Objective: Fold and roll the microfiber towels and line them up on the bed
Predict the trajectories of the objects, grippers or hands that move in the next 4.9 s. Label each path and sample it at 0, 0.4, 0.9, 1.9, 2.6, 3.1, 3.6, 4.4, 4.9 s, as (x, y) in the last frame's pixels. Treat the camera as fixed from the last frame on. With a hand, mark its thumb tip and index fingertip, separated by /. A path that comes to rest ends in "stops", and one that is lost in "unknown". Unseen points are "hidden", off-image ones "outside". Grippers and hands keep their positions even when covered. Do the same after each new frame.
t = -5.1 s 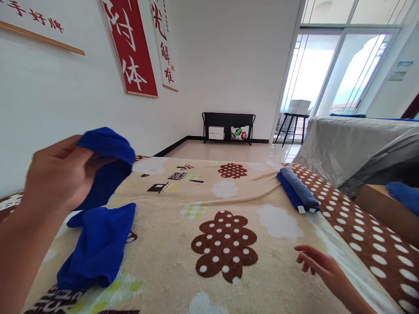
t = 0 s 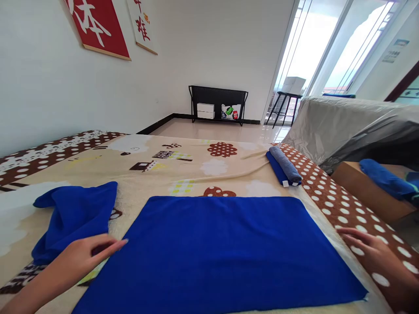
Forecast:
right hand: (343, 238)/(335, 234) (293, 198)/(298, 201) (295, 196)/(296, 199) (296, 209)/(296, 200) (274, 207)/(273, 196) (258, 256)/(253, 231) (313, 269)/(311, 246) (298, 262)/(296, 239) (243, 240)/(239, 219)

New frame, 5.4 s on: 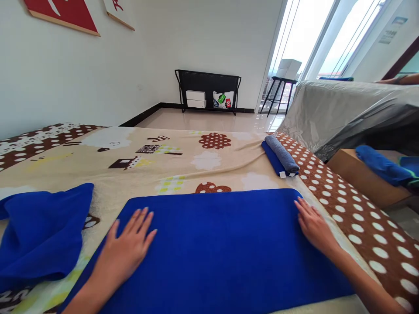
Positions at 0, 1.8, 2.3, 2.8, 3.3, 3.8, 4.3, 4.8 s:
royal blue microfiber towel: (216, 246) (221, 248) (222, 247) (217, 273) (205, 224) (209, 166) (217, 226) (216, 228)
left hand: (156, 232)/(159, 212) (225, 193)/(223, 187) (225, 190)/(223, 185) (204, 160)/(197, 164) (125, 116)/(106, 118) (103, 154)/(94, 144) (157, 291)/(158, 281) (169, 208)/(168, 211)

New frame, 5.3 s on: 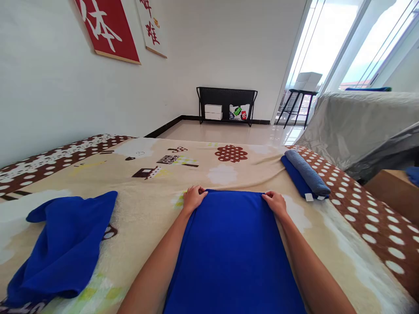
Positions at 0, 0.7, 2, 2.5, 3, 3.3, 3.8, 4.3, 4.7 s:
royal blue microfiber towel: (234, 247) (229, 250) (228, 265) (229, 271) (226, 267) stops
left hand: (206, 191)/(203, 187) (195, 189)/(192, 186) (182, 296)/(175, 299) outside outside (215, 288)/(234, 256) (189, 290)/(205, 259) (199, 208)/(198, 197) (222, 205)/(221, 193)
right hand: (263, 194)/(265, 194) (257, 194)/(259, 193) (271, 296)/(263, 264) outside outside (226, 288)/(218, 256) (263, 280)/(255, 252) (253, 210)/(254, 199) (225, 207)/(225, 195)

